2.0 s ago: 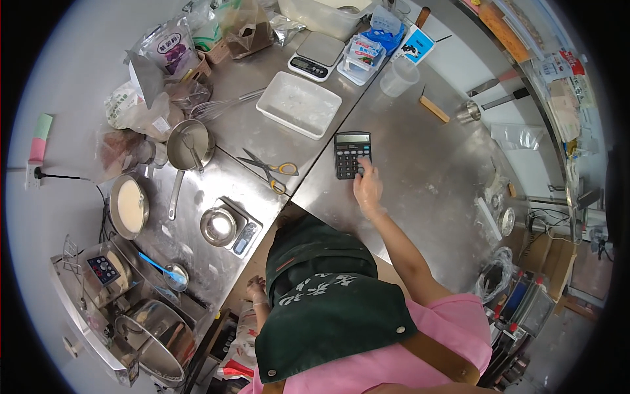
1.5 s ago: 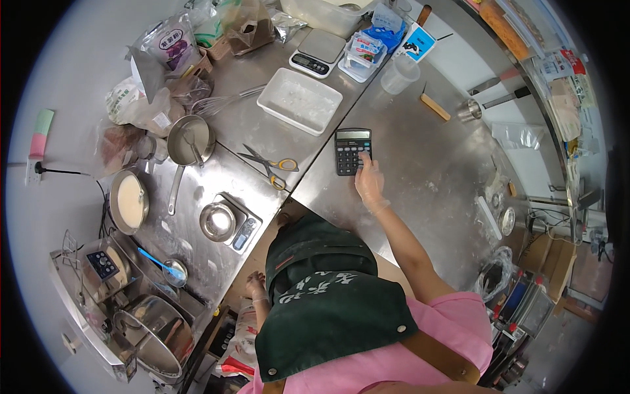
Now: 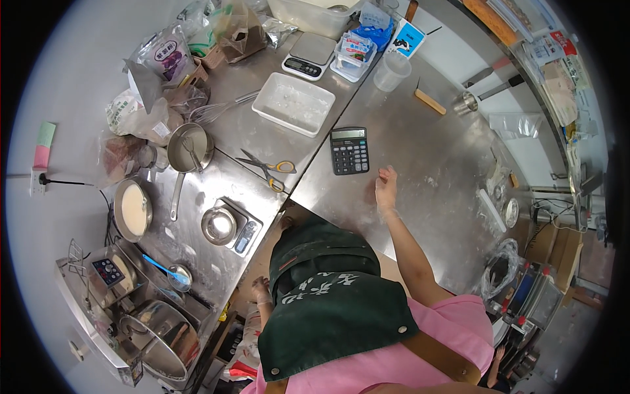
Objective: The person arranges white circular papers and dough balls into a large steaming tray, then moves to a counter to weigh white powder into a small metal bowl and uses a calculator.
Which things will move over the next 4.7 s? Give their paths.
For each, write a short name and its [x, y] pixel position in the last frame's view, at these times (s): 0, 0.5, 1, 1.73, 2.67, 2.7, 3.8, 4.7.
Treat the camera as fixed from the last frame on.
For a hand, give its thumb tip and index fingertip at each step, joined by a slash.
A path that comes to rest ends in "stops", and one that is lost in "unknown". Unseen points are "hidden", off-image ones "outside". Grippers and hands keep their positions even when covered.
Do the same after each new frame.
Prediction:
left hand: [260, 276]/[261, 276] [260, 274]/[262, 274] [263, 273]/[263, 274] [258, 271]/[260, 271] [272, 240]/[272, 241] [272, 240]/[272, 240] [296, 238]/[280, 228] [297, 179]/[293, 168]
right hand: [379, 180]/[388, 167] [377, 180]/[388, 166] [378, 181]/[388, 167] [377, 180]/[386, 167] [388, 36]/[390, 33] [387, 34]/[388, 31] [353, 124]/[348, 118] [364, 70]/[361, 68]

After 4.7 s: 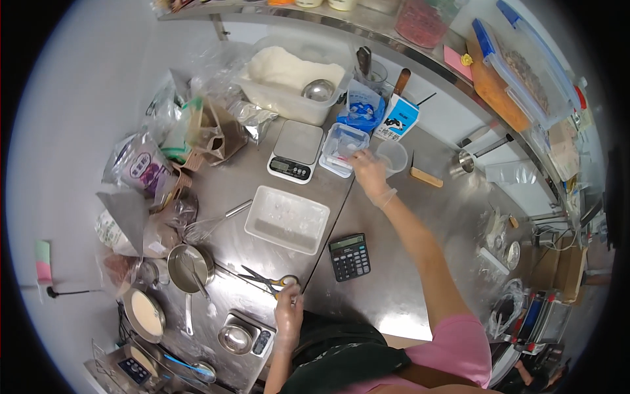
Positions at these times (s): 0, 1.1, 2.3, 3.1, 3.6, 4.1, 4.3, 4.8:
small white plastic measuring spoon: hidden hidden hidden hidden hidden [355, 146] [351, 151] [273, 264]
left hand: [302, 297]/[297, 288] [336, 164]/[330, 163] [335, 164]/[330, 162] [333, 162]/[331, 161] [326, 177]/[326, 175] [321, 208]/[322, 204] [319, 247]/[319, 241] [309, 342]/[306, 337]
right hand: [356, 165]/[353, 162] [344, 166]/[346, 165] [355, 161]/[355, 162] [359, 157]/[360, 158] [350, 155]/[350, 157] [364, 150]/[364, 150] [363, 155]/[362, 157] [290, 267]/[287, 262]

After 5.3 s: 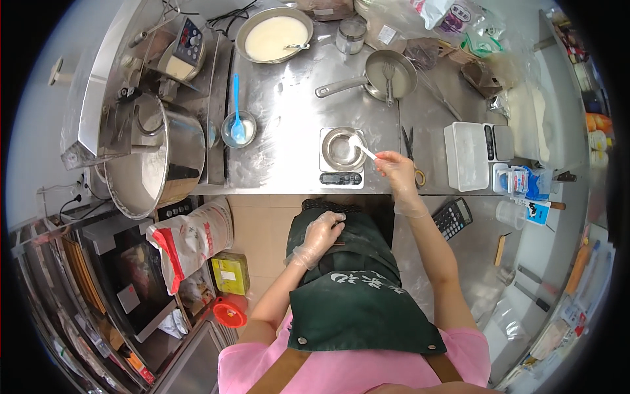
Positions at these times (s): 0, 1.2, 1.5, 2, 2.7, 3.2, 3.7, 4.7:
small white plastic measuring spoon: [365, 150] [355, 157] [355, 156] [400, 159] [531, 202] [522, 193] [513, 185] [401, 147]
left hand: [342, 226]/[343, 219] [330, 228]/[331, 221] [331, 227]/[331, 221] [336, 225]/[336, 219] [367, 215]/[370, 210] [373, 208]/[374, 203] [370, 206]/[372, 201] [353, 222]/[354, 215]
right hand: [377, 162]/[375, 158] [366, 169]/[362, 161] [368, 165]/[364, 158] [410, 170]/[407, 168] [533, 217]/[534, 215] [519, 185]/[517, 185] [517, 189]/[516, 189] [418, 158]/[415, 153]

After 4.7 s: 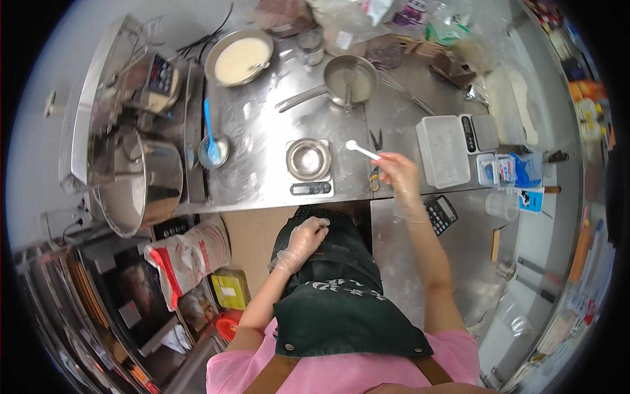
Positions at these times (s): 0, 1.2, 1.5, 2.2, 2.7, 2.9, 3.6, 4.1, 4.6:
small white plastic measuring spoon: [364, 152] [319, 161] [324, 160] [327, 159] [323, 160] [318, 160] [311, 169] [316, 165] [318, 167]
left hand: [325, 231]/[326, 224] [305, 247]/[306, 240] [306, 246]/[305, 241] [308, 244]/[307, 238] [308, 242]/[307, 236] [307, 239]/[307, 233] [305, 232]/[306, 227] [305, 232]/[306, 227] [279, 192]/[254, 176]
right hand: [382, 161]/[380, 156] [332, 168]/[328, 164] [337, 164]/[337, 158] [341, 163]/[341, 161] [332, 162]/[332, 157] [328, 164]/[328, 161] [322, 173]/[322, 168] [328, 169]/[326, 166] [331, 173]/[330, 170]

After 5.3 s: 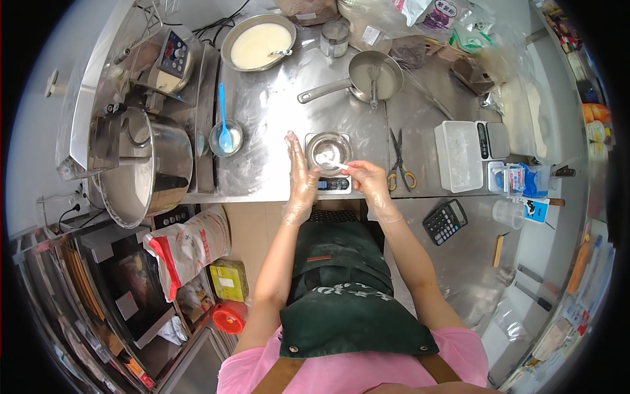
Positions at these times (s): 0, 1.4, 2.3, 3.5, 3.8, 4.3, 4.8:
small white plastic measuring spoon: [338, 164] [518, 182] [332, 160] [343, 159] [337, 166] [341, 162] [346, 159]
left hand: [327, 170]/[295, 135] [239, 163]/[255, 153] [247, 208]/[262, 196] [257, 203]/[271, 193] [258, 204]/[272, 193] [254, 204]/[268, 194] [251, 205]/[265, 195]
right hand: [350, 169]/[347, 166] [519, 197]/[520, 195] [339, 169]/[338, 169] [353, 167]/[353, 165] [345, 172]/[345, 170] [352, 168]/[350, 165] [360, 166]/[357, 163]

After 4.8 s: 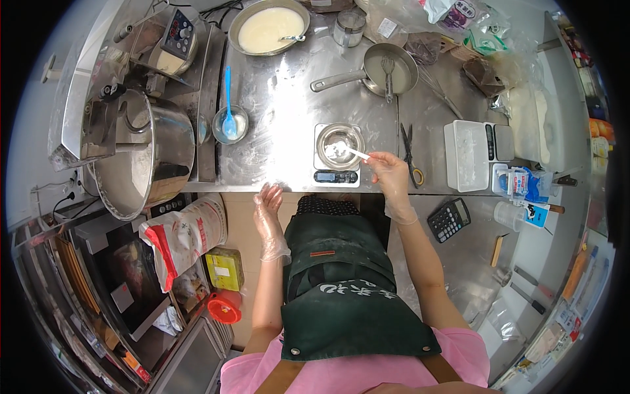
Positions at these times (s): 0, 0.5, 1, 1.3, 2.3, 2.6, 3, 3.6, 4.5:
small white plastic measuring spoon: [356, 153] [356, 152] [356, 154] [357, 154] [355, 150] [353, 148] [342, 157] [338, 158] [354, 156]
right hand: [371, 160]/[368, 157] [371, 161]/[368, 158] [367, 161]/[365, 159] [366, 160]/[367, 156] [364, 156]/[364, 153] [364, 157]/[362, 151] [351, 163]/[351, 157] [347, 164]/[348, 160] [366, 164]/[364, 160]

